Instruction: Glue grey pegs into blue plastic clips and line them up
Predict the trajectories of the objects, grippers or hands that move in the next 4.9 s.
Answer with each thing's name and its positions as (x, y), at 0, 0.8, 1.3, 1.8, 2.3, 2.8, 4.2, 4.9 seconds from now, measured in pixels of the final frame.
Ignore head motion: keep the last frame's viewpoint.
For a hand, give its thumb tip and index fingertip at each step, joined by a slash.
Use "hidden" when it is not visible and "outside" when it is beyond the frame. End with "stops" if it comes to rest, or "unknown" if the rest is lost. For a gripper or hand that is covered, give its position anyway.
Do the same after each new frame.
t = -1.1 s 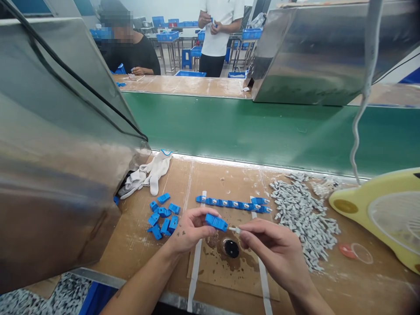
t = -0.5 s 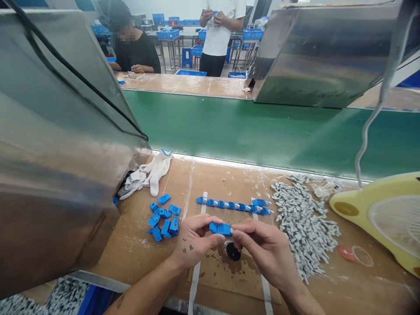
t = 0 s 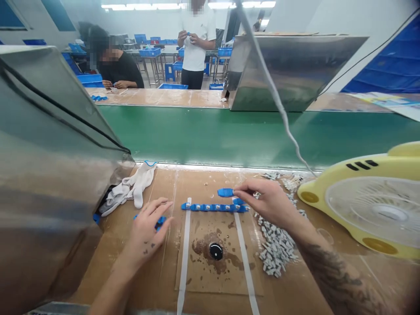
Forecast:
blue plastic clip: (225, 192) (229, 200) stops
blue plastic clip: hidden hidden (160, 212) (202, 222) (193, 225) (204, 233) (206, 235) (201, 236)
grey peg: hidden hidden hidden hidden (249, 249) (229, 254) (215, 236) (206, 234)
left hand: (170, 218)/(174, 204) (163, 218)/(167, 216) (167, 216)/(166, 204) (203, 229)/(205, 214) (204, 224)/(203, 227) (207, 238)/(207, 228) (202, 230)/(207, 236) (204, 233)/(209, 240)
right hand: (232, 193)/(231, 197) (235, 198)/(237, 203) (257, 198)/(257, 204) (263, 209)/(261, 212) (245, 249)/(239, 240) (233, 257)/(230, 258) (220, 239)/(217, 237) (208, 235)/(203, 237)

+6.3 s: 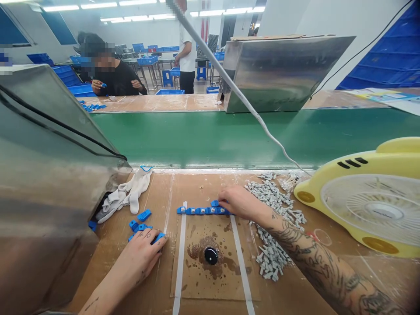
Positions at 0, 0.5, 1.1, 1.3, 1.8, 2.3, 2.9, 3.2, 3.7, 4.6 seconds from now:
blue plastic clip: (158, 238) (161, 234) (190, 221) (188, 224) (190, 230) (195, 234) (196, 235) (197, 236) (198, 242) (195, 233)
grey peg: hidden hidden hidden (257, 223) (230, 264) (216, 260) (215, 258) (214, 258) (207, 242) (199, 232)
left hand: (155, 247)/(165, 242) (159, 242)/(168, 239) (191, 230)/(191, 214) (190, 232)/(195, 213) (197, 237)/(200, 223) (201, 244)/(205, 231) (201, 244)/(204, 236) (201, 244)/(203, 237) (203, 249)/(206, 241) (192, 234)/(198, 224)
right hand: (221, 201)/(223, 206) (221, 201)/(223, 205) (251, 221)/(250, 224) (256, 223)/(256, 223) (229, 267)/(228, 263) (223, 258)/(219, 262) (222, 260)/(217, 265) (222, 260)/(217, 267) (215, 244)/(210, 247) (201, 237)/(197, 234)

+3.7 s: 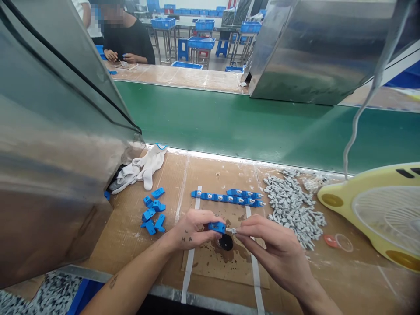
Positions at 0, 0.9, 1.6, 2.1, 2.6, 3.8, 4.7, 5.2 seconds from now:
blue plastic clip: (216, 227) (215, 219) (220, 187) (223, 191) stops
blue plastic clip: hidden hidden hidden hidden (161, 233) (213, 213) (218, 221) (218, 224)
grey peg: (232, 231) (222, 219) hidden hidden hidden hidden hidden hidden
grey peg: hidden hidden hidden hidden hidden (254, 229) (233, 245) (236, 228)
left hand: (223, 236)/(225, 228) (212, 219)/(221, 211) (153, 236)/(161, 219) (157, 234)/(166, 222) (164, 234)/(163, 229) (218, 217)/(219, 212) (223, 232)/(226, 223) (224, 232)/(227, 227)
right hand: (241, 234)/(236, 237) (224, 224)/(219, 221) (230, 184)/(226, 188) (231, 190)/(232, 195) (273, 189)/(269, 190) (260, 232)/(254, 225) (240, 247)/(235, 248) (241, 230)/(239, 230)

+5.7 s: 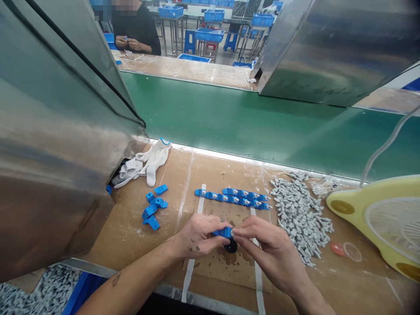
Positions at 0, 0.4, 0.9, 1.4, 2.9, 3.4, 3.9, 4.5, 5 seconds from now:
blue plastic clip: (222, 233) (218, 221) (216, 188) stops
blue plastic clip: hidden hidden hidden hidden (203, 215) (211, 216) (212, 220) (216, 228) (208, 211)
grey peg: (232, 233) (229, 223) hidden hidden hidden hidden hidden hidden hidden
grey peg: hidden hidden hidden hidden (259, 241) (242, 244) (239, 246) (225, 229) (217, 211)
left hand: (230, 242)/(233, 233) (226, 232)/(232, 219) (163, 204)/(166, 195) (167, 196)/(167, 186) (219, 228)/(207, 216) (218, 222)/(216, 213) (219, 226)/(222, 219) (223, 235)/(228, 227) (215, 223)/(218, 205)
right hand: (237, 233)/(232, 237) (233, 225)/(229, 228) (224, 187)/(223, 191) (229, 188)/(227, 188) (270, 246)/(261, 244) (251, 248)/(243, 251) (250, 247)/(243, 252) (230, 229)/(226, 235) (220, 209)/(220, 215)

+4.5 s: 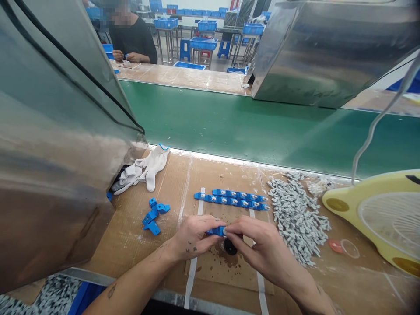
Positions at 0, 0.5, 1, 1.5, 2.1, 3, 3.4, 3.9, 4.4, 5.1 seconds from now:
blue plastic clip: (217, 231) (208, 214) (204, 190) (204, 190) stops
blue plastic clip: hidden hidden (164, 209) (165, 207) (202, 204) (203, 222) (212, 226) (214, 225) (213, 224) (197, 225)
grey peg: (225, 231) (217, 213) hidden hidden hidden hidden hidden hidden hidden hidden
grey peg: hidden hidden hidden hidden hidden (258, 256) (243, 248) (238, 249) (230, 234) (203, 228)
left hand: (223, 237)/(228, 229) (214, 225)/(218, 208) (164, 212)/(167, 204) (165, 208)/(168, 204) (208, 207)/(206, 198) (219, 229)/(209, 228) (216, 223)/(221, 226) (219, 231)/(220, 221) (215, 220)/(219, 222) (199, 213)/(198, 231)
right hand: (229, 231)/(225, 237) (219, 211)/(219, 218) (212, 186)/(214, 193) (214, 188)/(218, 194) (284, 215)/(278, 219) (261, 257)/(254, 259) (252, 251)/(246, 253) (249, 250)/(247, 261) (241, 237)/(235, 238) (210, 231)/(203, 236)

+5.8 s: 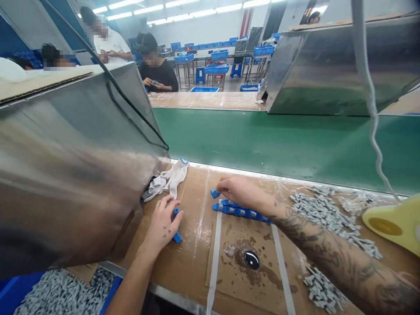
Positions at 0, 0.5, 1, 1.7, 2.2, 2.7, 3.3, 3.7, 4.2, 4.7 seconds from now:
blue plastic clip: hidden hidden (176, 213) (220, 206) (230, 224) (238, 232) (240, 237) (242, 238) (242, 242) (240, 235)
grey peg: hidden hidden hidden hidden (311, 224) (273, 260) (262, 260) (258, 240) (252, 241) (250, 236)
left hand: (179, 211)/(180, 205) (180, 213)/(184, 207) (180, 213)/(181, 207) (224, 210)/(223, 198) (238, 231)/(241, 218) (245, 242)/(247, 234) (248, 246)/(249, 239) (249, 248)/(251, 240) (251, 253)/(249, 254) (251, 247)/(253, 242)
right hand: (224, 190)/(218, 195) (221, 194)/(220, 198) (223, 198)/(225, 203) (310, 223)/(304, 224) (313, 223)/(310, 224) (280, 262)/(274, 265) (270, 262)/(261, 264) (264, 244)/(258, 242) (255, 243)/(247, 245) (251, 236)/(248, 237)

